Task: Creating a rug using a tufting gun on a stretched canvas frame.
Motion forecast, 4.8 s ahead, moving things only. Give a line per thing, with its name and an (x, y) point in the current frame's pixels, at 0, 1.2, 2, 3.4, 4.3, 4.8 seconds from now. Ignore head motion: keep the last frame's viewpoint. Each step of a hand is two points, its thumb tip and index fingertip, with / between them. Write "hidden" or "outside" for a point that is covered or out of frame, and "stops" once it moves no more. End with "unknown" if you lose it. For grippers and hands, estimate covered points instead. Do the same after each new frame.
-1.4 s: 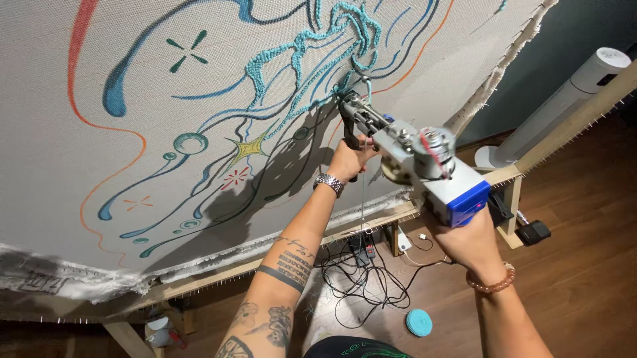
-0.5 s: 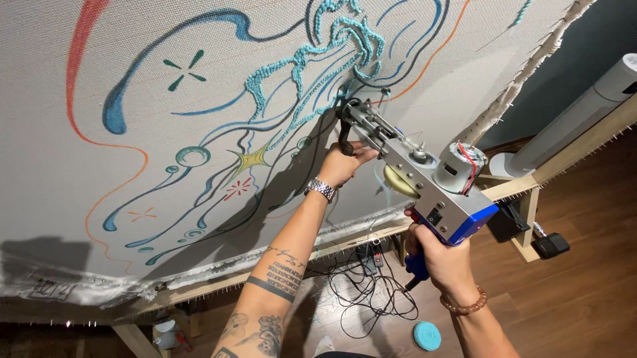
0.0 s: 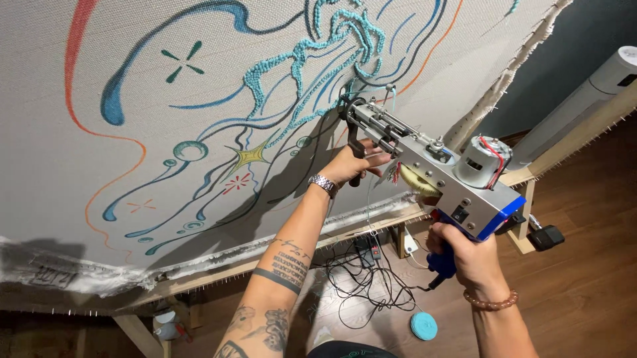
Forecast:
silver and blue tufting gun: (440, 179) (474, 186) (444, 174) (429, 172) (500, 187) (504, 190)
left hand: (387, 160)/(380, 149) (403, 179)/(402, 176) (394, 159)/(388, 153) (378, 148)/(376, 144) (418, 176)/(425, 175) (421, 181)/(425, 176)
right hand: (434, 224)/(435, 223) (477, 246)/(468, 230) (439, 228)/(441, 231) (425, 219)/(421, 209) (516, 261)/(508, 227) (522, 263)/(514, 229)

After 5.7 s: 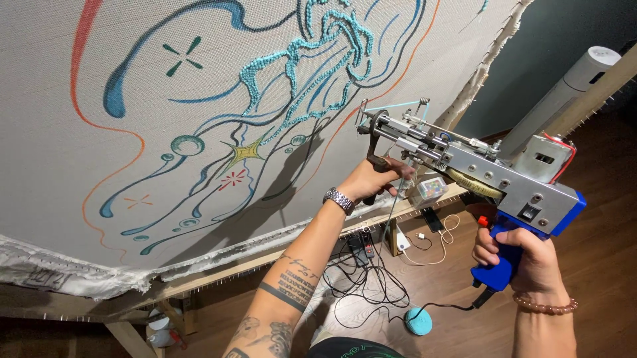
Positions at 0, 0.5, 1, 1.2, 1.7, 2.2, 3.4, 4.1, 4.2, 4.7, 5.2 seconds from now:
silver and blue tufting gun: (483, 174) (464, 170) (466, 167) (466, 167) (463, 165) (459, 160) (407, 166) (453, 173) (463, 176) (502, 184) (497, 184)
short turquoise yarn scrap: hidden hidden hidden hidden hidden hidden hidden hidden hidden (340, 119) (366, 142)
left hand: (404, 172)/(411, 171) (395, 175)/(398, 172) (395, 172)/(399, 169) (395, 171)/(399, 168) (393, 170)/(393, 177) (395, 165)/(393, 172) (360, 145)/(360, 146) (391, 155)/(388, 163) (398, 159)/(404, 166) (358, 128)/(372, 128) (366, 155)/(369, 154)
right hand: (503, 240)/(493, 211) (484, 235)/(477, 206) (483, 232)/(463, 210) (484, 232)/(478, 204) (480, 229)/(473, 202) (476, 223)/(466, 194) (403, 220)/(394, 197) (467, 235)/(458, 205) (481, 242)/(472, 210) (513, 257)/(508, 218) (510, 259)/(508, 225)

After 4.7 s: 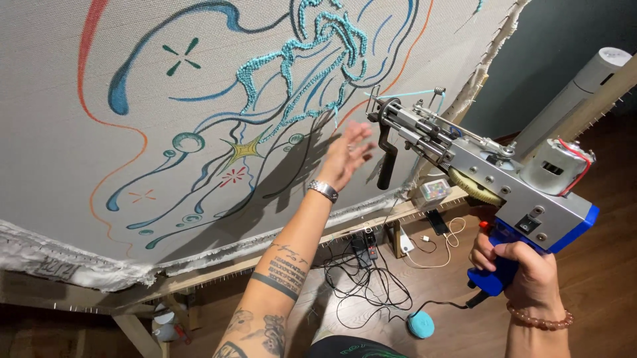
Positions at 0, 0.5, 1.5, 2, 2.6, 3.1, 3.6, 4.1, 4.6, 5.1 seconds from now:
silver and blue tufting gun: (490, 179) (486, 180) (484, 191) (465, 184) (461, 179) (454, 175) (447, 168) (410, 170) (402, 168) (397, 167)
short turquoise yarn scrap: (335, 117) (362, 140) hidden hidden hidden hidden hidden hidden hidden hidden
left hand: (353, 126)/(367, 126) (361, 153)/(365, 152) (328, 130)/(325, 94) (402, 178)/(399, 178) (389, 167)/(385, 176) (388, 164)/(394, 173) (384, 160)/(389, 167) (366, 144)/(366, 150) (357, 144)/(350, 157) (358, 143)/(355, 146)
right hand: (500, 251)/(496, 213) (498, 254)/(496, 220) (505, 265)/(495, 224) (495, 252)/(485, 210) (481, 242)/(476, 211) (472, 241)/(466, 214) (464, 235)/(451, 203) (408, 225)/(406, 225) (386, 216)/(376, 196) (381, 213)/(375, 195)

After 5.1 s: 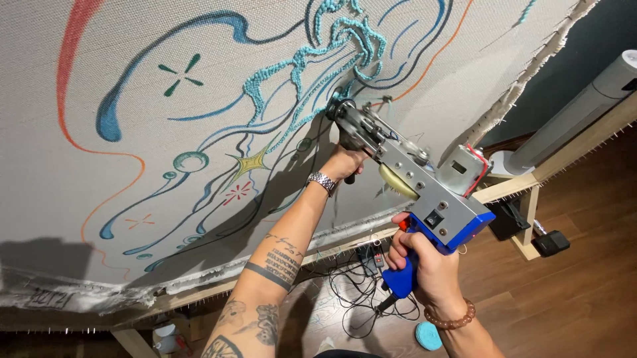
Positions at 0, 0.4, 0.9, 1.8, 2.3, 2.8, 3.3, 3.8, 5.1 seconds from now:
silver and blue tufting gun: (416, 183) (433, 184) (501, 200) (363, 202) (298, 221) (288, 233) (282, 242) (290, 253) (327, 216)
left hand: (370, 152)/(366, 155) (379, 156)/(372, 166) (418, 180)/(426, 177) (339, 198)/(346, 210) (290, 218)/(296, 225) (242, 254)/(247, 260) (247, 246)/(249, 249) (245, 257)/(245, 260) (274, 236)/(283, 239)
right hand: (404, 239)/(397, 219) (426, 244)/(409, 213) (515, 280)/(481, 244) (460, 167)/(412, 168) (324, 150)/(334, 109) (315, 156)/(320, 119) (315, 167)/(319, 128) (301, 166)/(303, 128) (408, 208)/(361, 219)

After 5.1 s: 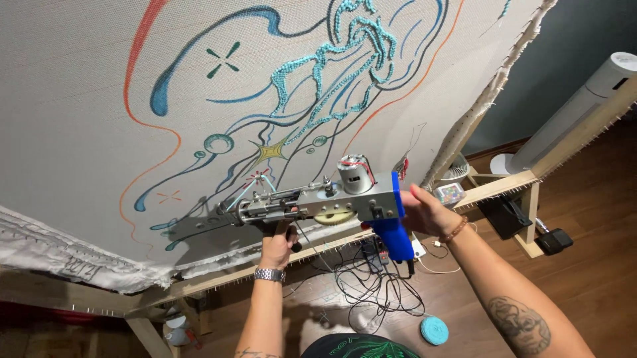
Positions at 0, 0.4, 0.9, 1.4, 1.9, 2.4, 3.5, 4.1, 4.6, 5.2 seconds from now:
silver and blue tufting gun: (333, 204) (421, 184) (477, 196) (490, 192) (492, 192) (486, 187) (446, 166) (421, 166) (417, 162) (437, 166)
left hand: (284, 221)/(291, 225) (358, 199)/(359, 213) (402, 204)/(409, 208) (407, 198)/(409, 207) (411, 205)/(417, 204) (407, 175)/(413, 179) (396, 150)/(398, 154) (373, 147)/(372, 142) (374, 143)/(373, 140) (386, 145)/(386, 141)
right hand: (409, 183)/(366, 196) (461, 206)/(446, 209) (504, 238)/(499, 235) (518, 237)/(510, 235) (516, 237)/(503, 231) (490, 234)/(481, 225) (443, 198)/(445, 210) (409, 201)/(402, 199) (406, 206)/(404, 195) (430, 209)/(430, 209)

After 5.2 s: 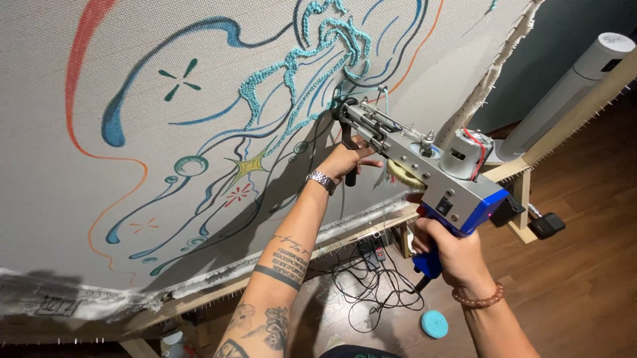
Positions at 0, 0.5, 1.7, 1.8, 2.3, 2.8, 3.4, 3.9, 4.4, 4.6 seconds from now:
silver and blue tufting gun: (425, 171) (477, 187) (475, 189) (471, 187) (455, 183) (457, 183) (450, 175) (403, 181) (405, 172) (404, 171)
short turquoise yarn scrap: hidden hidden (357, 146) (357, 165) hidden hidden hidden hidden hidden hidden
left hand: (371, 149)/(372, 144) (406, 167)/(407, 175) (358, 158)/(357, 157) (350, 164)/(355, 154) (395, 171)/(400, 177) (399, 181)/(401, 182) (399, 172)/(395, 178) (364, 155)/(361, 153) (357, 152)/(353, 148) (357, 152)/(354, 148)
right hand: (420, 221)/(420, 222) (486, 250)/(484, 236) (483, 251)/(478, 235) (480, 252)/(475, 234) (465, 248)/(459, 231) (467, 248)/(458, 229) (459, 239)/(453, 219) (409, 232)/(408, 226) (397, 232)/(388, 211) (399, 232)/(391, 210)

